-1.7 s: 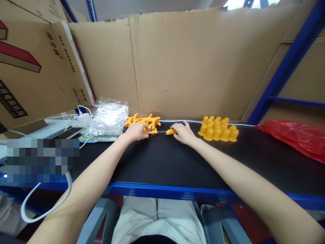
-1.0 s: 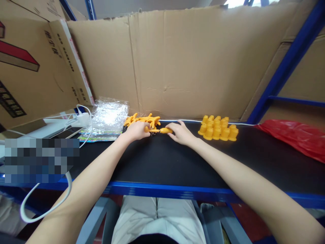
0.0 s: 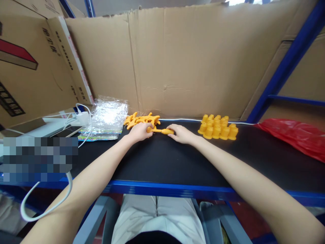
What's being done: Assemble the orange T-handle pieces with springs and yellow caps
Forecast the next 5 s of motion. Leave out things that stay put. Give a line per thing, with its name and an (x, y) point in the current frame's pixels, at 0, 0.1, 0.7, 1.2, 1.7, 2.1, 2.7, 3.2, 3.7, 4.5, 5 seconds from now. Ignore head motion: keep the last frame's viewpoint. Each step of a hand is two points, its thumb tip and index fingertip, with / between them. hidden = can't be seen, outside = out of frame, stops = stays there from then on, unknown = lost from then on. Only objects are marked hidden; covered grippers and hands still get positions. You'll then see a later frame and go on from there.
right hand: (169, 134)/(166, 131) (169, 134)/(166, 130) (173, 134)/(171, 126) (173, 128)/(173, 131) (173, 128)/(173, 130) (172, 123)/(175, 134) (173, 128)/(175, 135) (174, 122)/(176, 133) (173, 125)/(174, 135) (173, 131)/(172, 130) (173, 126)/(172, 131)

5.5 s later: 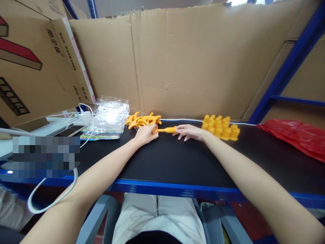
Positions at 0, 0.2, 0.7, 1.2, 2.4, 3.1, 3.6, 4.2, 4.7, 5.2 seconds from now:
orange T-handle corkscrew piece: (159, 130) (159, 130) (159, 130) (159, 130) (175, 112) (185, 120) (185, 120) stops
yellow plastic cap: (171, 129) (171, 129) (171, 129) (171, 130) (187, 113) (189, 123) (192, 124) stops
yellow plastic cap: hidden hidden hidden hidden hidden hidden (204, 128) (202, 130) (197, 132) (180, 133)
left hand: (157, 133)/(157, 129) (157, 133)/(157, 129) (157, 133)/(157, 129) (157, 133)/(157, 129) (153, 126)/(153, 117) (153, 127)/(154, 123) (153, 127)/(154, 124) (148, 127)/(152, 126) (146, 129)/(152, 125) (140, 127)/(144, 120)
right hand: (175, 131)/(172, 130) (175, 130)/(173, 130) (175, 131)/(173, 130) (175, 131)/(173, 130) (186, 118)/(189, 113) (190, 125)/(189, 124) (193, 127)/(192, 126) (205, 124)/(204, 124) (196, 126)/(197, 126) (178, 136)/(181, 131)

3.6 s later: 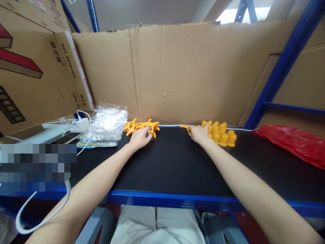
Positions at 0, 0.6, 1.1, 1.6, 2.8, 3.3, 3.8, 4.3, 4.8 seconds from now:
orange T-handle corkscrew piece: hidden hidden hidden (142, 129) (151, 130) (153, 131) (158, 134) stops
yellow plastic cap: (202, 134) (200, 137) (195, 138) (178, 139) (174, 137) (171, 138) (172, 135) stops
left hand: (151, 134)/(152, 130) (146, 133)/(150, 132) (144, 136)/(150, 131) (138, 133)/(142, 127) (145, 128)/(147, 127) (148, 129)/(149, 127) (153, 134)/(152, 128) (156, 140)/(158, 130) (156, 141)/(157, 135)
right hand: (191, 133)/(190, 132) (202, 130)/(202, 130) (194, 132)/(195, 132) (176, 143)/(179, 138) (179, 140)/(176, 137) (172, 141)/(171, 138) (173, 138)/(171, 135) (174, 140)/(172, 136) (174, 140)/(170, 133)

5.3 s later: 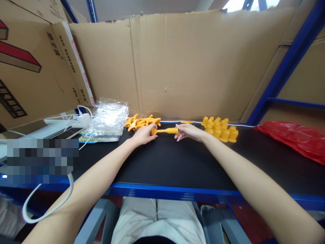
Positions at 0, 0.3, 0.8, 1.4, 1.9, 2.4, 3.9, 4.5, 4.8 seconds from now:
right hand: (175, 125)/(176, 131) (175, 133)/(176, 130) (174, 125)/(176, 135) (176, 133)/(175, 128) (174, 129)/(174, 131) (174, 130)/(173, 128) (173, 131)/(175, 132) (172, 126)/(176, 137) (173, 125)/(176, 138)

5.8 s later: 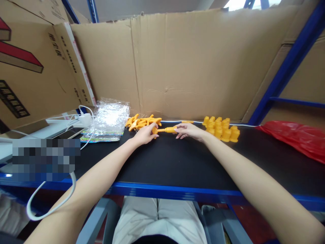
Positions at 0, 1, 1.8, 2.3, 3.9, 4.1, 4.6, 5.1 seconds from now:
orange T-handle corkscrew piece: (159, 130) (178, 109) (184, 120) stops
yellow plastic cap: (172, 129) (190, 112) (189, 124) (187, 125) (185, 125) stops
orange T-handle corkscrew piece: hidden hidden hidden hidden hidden (145, 125) (148, 124) (153, 126)
yellow plastic cap: (211, 131) (211, 131) (211, 131) (211, 131) hidden (204, 136) (189, 135) (183, 133)
left hand: (158, 136)/(158, 129) (154, 130)/(155, 121) (154, 131)/(156, 124) (154, 132)/(157, 126) (145, 131)/(149, 129) (145, 130)/(148, 129) (150, 125)/(150, 124) (156, 125)/(154, 125)
right hand: (174, 130)/(173, 129) (187, 115)/(190, 112) (188, 129)/(189, 123) (186, 129)/(185, 124) unknown

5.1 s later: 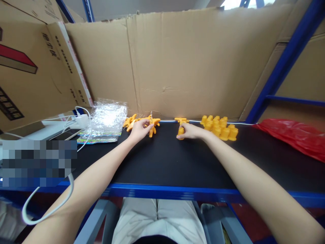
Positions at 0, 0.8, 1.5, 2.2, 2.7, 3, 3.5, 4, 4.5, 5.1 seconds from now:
orange T-handle corkscrew piece: (151, 126) (156, 132) (160, 136) (161, 136) (160, 130) (157, 132) stops
yellow plastic cap: (181, 133) (178, 133) (181, 134) (175, 136) (175, 128) (170, 132) stops
left hand: (153, 125)/(152, 125) (157, 135)/(157, 134) (159, 138)/(158, 135) (158, 137)/(159, 134) (158, 134)/(158, 127) (154, 136)/(156, 131) stops
right hand: (178, 138)/(180, 131) (176, 138)/(179, 135) (185, 138)/(183, 134) (177, 139)/(176, 137) (176, 132)/(174, 129) (171, 135)/(170, 132) (172, 129)/(172, 131) (172, 133)/(172, 129) (172, 124)/(172, 134) (172, 129)/(173, 130)

